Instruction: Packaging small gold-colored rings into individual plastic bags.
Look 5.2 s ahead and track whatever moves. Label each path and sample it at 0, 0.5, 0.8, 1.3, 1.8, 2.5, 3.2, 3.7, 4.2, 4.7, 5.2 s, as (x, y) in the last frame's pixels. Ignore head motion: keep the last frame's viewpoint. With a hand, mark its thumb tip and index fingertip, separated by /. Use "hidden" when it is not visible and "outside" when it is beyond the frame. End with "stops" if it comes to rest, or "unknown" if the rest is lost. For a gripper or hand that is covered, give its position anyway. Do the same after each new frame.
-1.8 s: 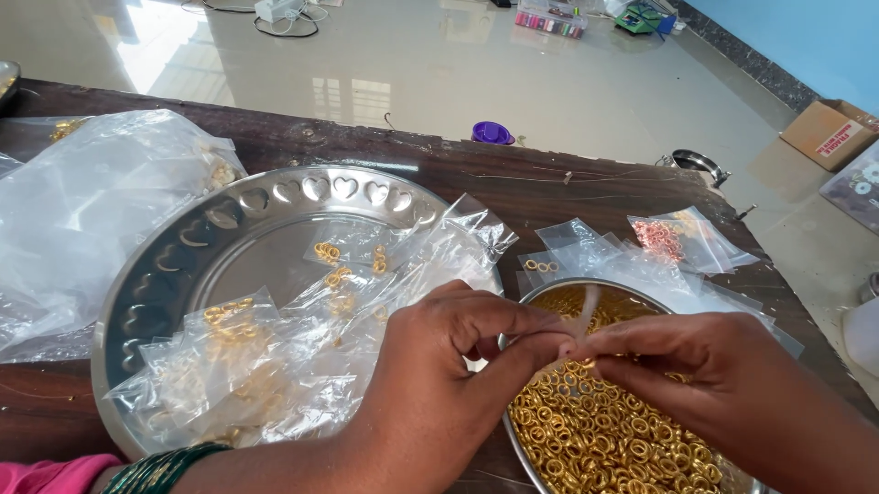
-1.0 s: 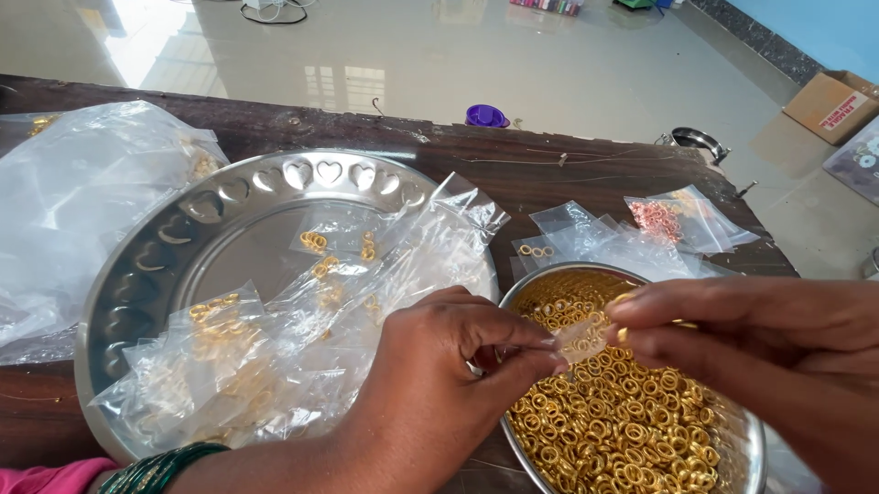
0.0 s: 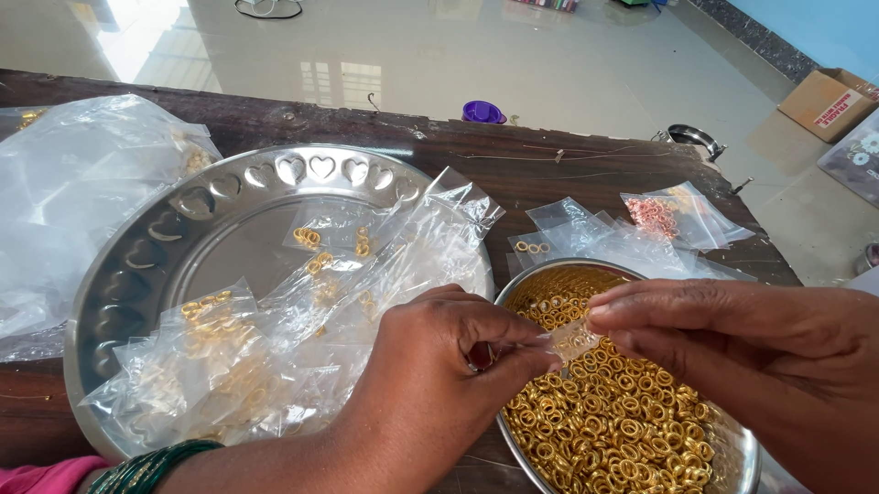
small clear plastic bag: (569, 342) (531, 320) (533, 321) (394, 300) (283, 284) stops
small bunch of gold rings: (577, 338) (539, 336) (539, 339) (395, 308) (281, 283) stops
left hand: (543, 363)/(535, 346) (520, 308)/(535, 307) (521, 308)/(536, 311) (365, 200)/(375, 202) (387, 351)/(398, 312) (546, 473)/(524, 455) (559, 480)/(524, 464) (567, 477)/(527, 456) (570, 481)/(525, 462) (571, 480)/(521, 467) (563, 474)/(512, 459)
right hand: (651, 339)/(621, 318) (637, 328)/(619, 312) (613, 352)/(600, 336) (590, 370)/(582, 344) (576, 402)/(556, 351) (564, 395)/(549, 372) (564, 351)/(554, 323) (562, 336)/(555, 303) (570, 322)/(562, 295) (559, 339)/(550, 312) (562, 336)/(549, 308)

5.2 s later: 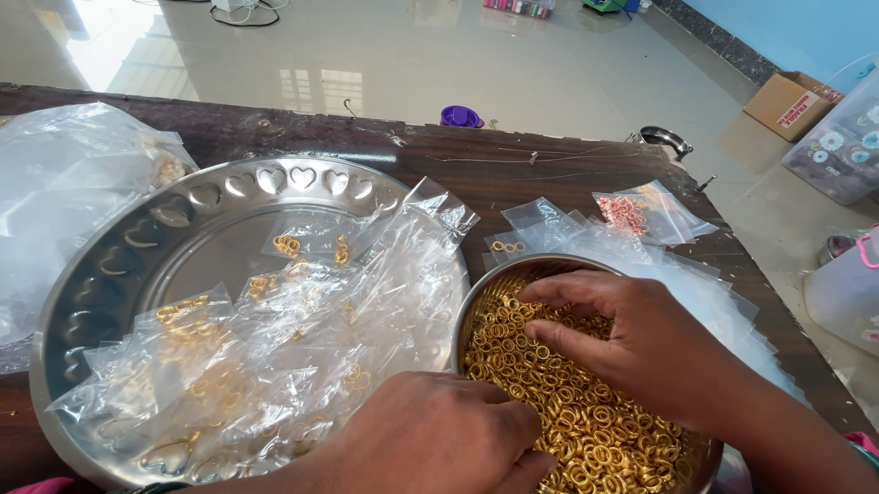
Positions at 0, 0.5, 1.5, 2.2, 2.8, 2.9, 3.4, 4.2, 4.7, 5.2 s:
small clear plastic bag: hidden (541, 227) (541, 227) (549, 211) (588, 364) (577, 348) (519, 361) (503, 319) (510, 338) (512, 330)
small bunch of gold rings: hidden (591, 342) hidden hidden hidden hidden hidden (553, 317) (570, 320) (566, 326)
left hand: (542, 468)/(494, 457) (547, 476)/(498, 463) (564, 470)/(523, 460) (555, 434)/(529, 423) (524, 376)/(525, 360) (513, 354)/(516, 346) (507, 366)/(514, 349) (480, 318)/(499, 289) (491, 339)/(485, 336) (492, 339)/(495, 319)
right hand: (540, 334)/(528, 307) (542, 350)/(532, 332) (569, 237)/(561, 220) (569, 192)/(561, 172) (587, 363)/(564, 303) (581, 375)/(559, 282) (574, 349)/(561, 262) (558, 336)/(544, 326) (589, 307)/(552, 304) (580, 323)/(549, 303)

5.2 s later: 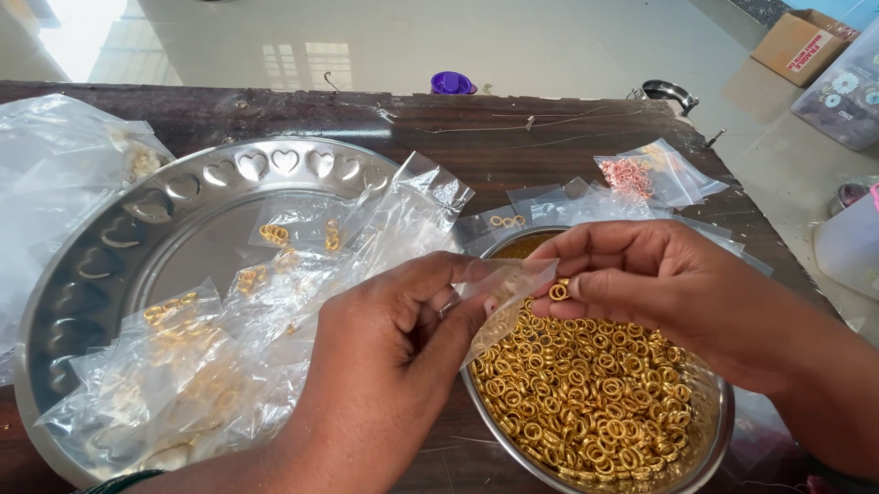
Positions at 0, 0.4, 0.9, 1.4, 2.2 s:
small clear plastic bag: (501, 298) (507, 309) (514, 318) (519, 329) (526, 314)
small bunch of gold rings: (560, 290) (577, 281) (578, 291) (581, 309) (528, 316)
left hand: (481, 309)/(484, 288) (476, 315)/(481, 301) (501, 339)/(500, 326) (517, 349)/(515, 315) (512, 345)/(510, 304)
right hand: (574, 285)/(542, 268) (608, 275)/(567, 263) (610, 304)/(580, 282) (596, 336)/(563, 310) (600, 309)/(586, 259)

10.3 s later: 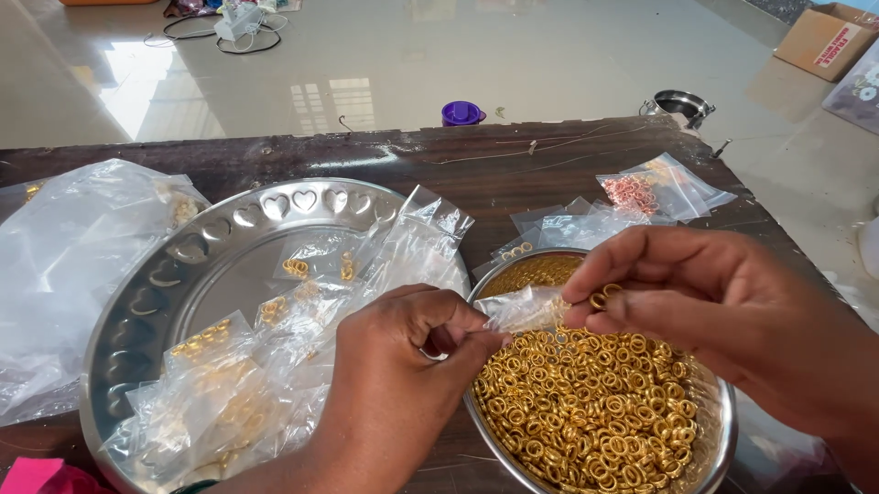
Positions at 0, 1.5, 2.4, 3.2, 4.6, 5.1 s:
small clear plastic bag: (525, 312) (528, 333) (520, 317) (499, 296) (435, 341) (157, 380)
small bunch of gold rings: (606, 296) hidden hidden (505, 308) hidden hidden
left hand: (497, 339)/(480, 336) (504, 358)/(497, 344) (489, 345)/(481, 331) (478, 326)/(479, 314) (443, 344)/(448, 319) (150, 366)/(145, 355)
right hand: (624, 302)/(594, 281) (600, 308)/(576, 257) (604, 296)/(584, 267) (544, 392)/(532, 367) (563, 323)/(554, 301) (553, 328)/(545, 310)

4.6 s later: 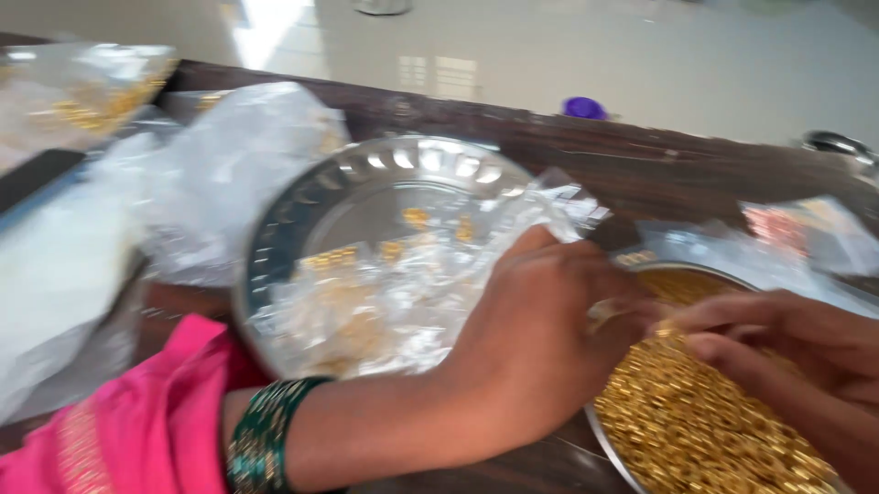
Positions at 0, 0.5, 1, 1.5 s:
small clear plastic bag: (625, 318) (316, 279) hidden hidden
left hand: (635, 323)/(645, 301) (316, 264)/(310, 255) (570, 415)/(577, 386) (675, 411)/(689, 410)
right hand: (715, 347)/(704, 323) (697, 349)/(688, 329) (793, 274)/(789, 263) (737, 238)/(747, 237)

